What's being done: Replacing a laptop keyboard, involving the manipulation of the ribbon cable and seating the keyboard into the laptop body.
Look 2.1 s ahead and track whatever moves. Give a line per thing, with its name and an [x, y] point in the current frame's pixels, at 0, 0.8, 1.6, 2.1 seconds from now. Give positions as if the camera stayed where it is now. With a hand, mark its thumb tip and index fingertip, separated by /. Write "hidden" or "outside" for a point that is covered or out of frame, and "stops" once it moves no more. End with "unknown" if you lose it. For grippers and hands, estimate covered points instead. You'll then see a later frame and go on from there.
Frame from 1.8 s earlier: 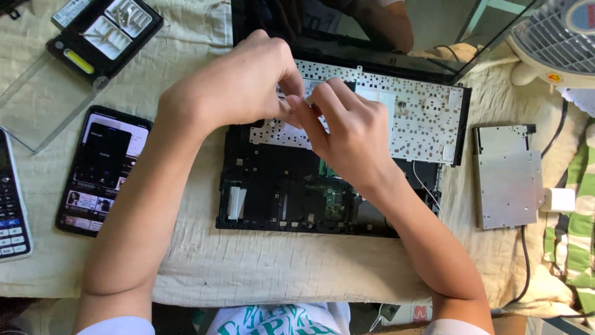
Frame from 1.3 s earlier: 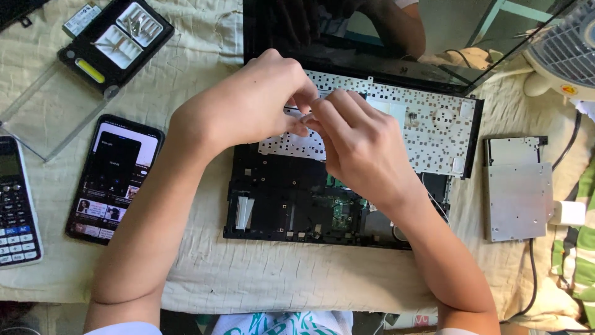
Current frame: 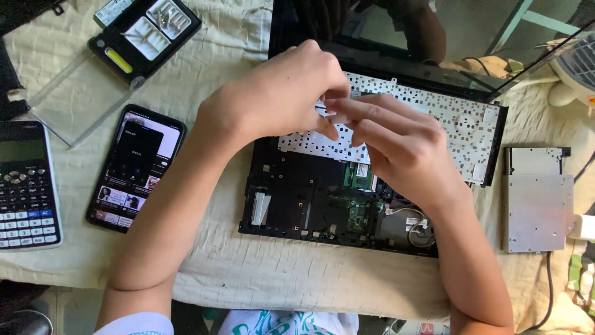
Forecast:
left hand: [336, 136]/[325, 122] [324, 129]/[324, 140] [336, 135]/[329, 105] [308, 100]/[318, 111]
right hand: [373, 119]/[358, 139] [339, 121]/[338, 109] [332, 102]/[344, 106] [326, 110]/[335, 85]

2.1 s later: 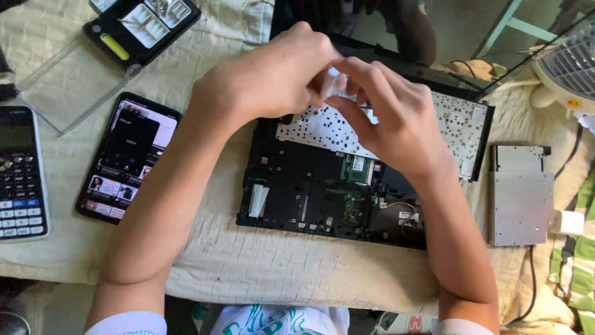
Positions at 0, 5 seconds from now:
right hand: [329, 99]/[339, 73] [343, 104]/[338, 101]

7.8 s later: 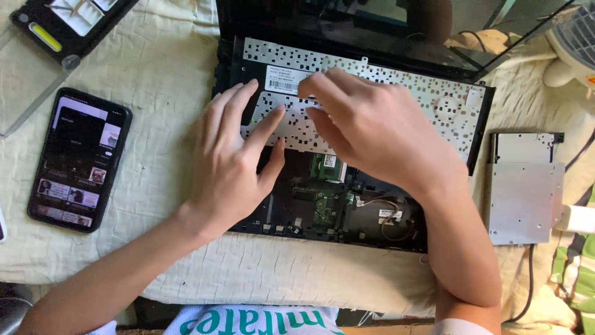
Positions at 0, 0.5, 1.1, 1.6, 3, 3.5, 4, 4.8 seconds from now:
left hand: [282, 136]/[288, 102] [278, 134]/[285, 107] [282, 139]/[282, 104] [283, 142]/[282, 106] [141, 134]/[25, 94] [127, 142]/[37, 103] [250, 136]/[196, 44] [340, 163]/[363, 80]
right hand: [314, 108]/[308, 96] [308, 107]/[319, 104] [313, 115]/[314, 115] [313, 110]/[312, 104] unknown

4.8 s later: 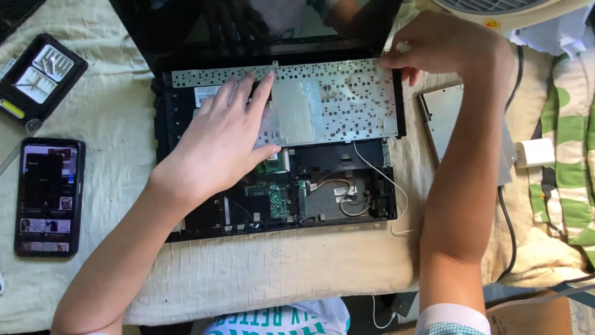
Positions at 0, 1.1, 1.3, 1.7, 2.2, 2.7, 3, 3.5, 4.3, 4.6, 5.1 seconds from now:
black laptop keyboard with silver backing: [286, 105] [95, 37] [106, 50] [123, 72] [222, 104] [270, 108] [271, 108] [269, 102] [257, 126] [255, 127] [246, 135]
white precision screwdriver: [403, 47] [372, 28] [353, 69] [360, 58] [366, 49] [372, 59] [374, 59] [379, 46] [375, 38] [387, 21] [311, 79]
left hand: [277, 149]/[269, 73] [115, 22]/[103, 47] unknown
right hand: [383, 62]/[404, 80] [354, 50]/[326, 23] [307, 82]/[294, 59] [314, 34]/[296, 29] [352, 68]/[363, 80] [357, 74]/[364, 85] [358, 74]/[361, 82] [357, 59]/[366, 65] [355, 49]/[352, 45] [378, 39]/[383, 27] [283, 87]/[311, 76]

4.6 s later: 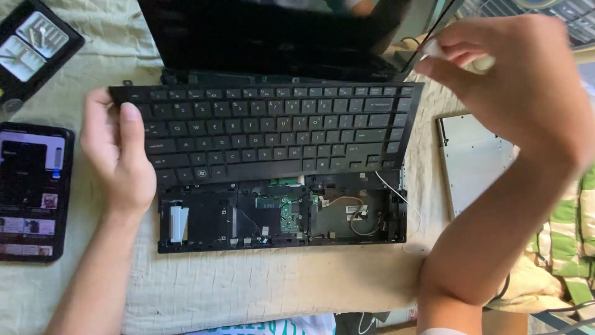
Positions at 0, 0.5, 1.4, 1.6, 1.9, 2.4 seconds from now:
black laptop keyboard with silver backing: [268, 133] [259, 141] [269, 101] [271, 98] [264, 93] [260, 108]
white precision screwdriver: [434, 49] [365, 110] [417, 31] [426, 17] [420, 16] [402, 39]
left hand: [130, 109]/[130, 104] [128, 123]/[103, 97] [96, 96]/[128, 81] [87, 97]/[124, 80] [78, 98]/[112, 78] [78, 96]/[116, 80]
right hand: [421, 67]/[428, 55] [331, 114]/[364, 107] unknown

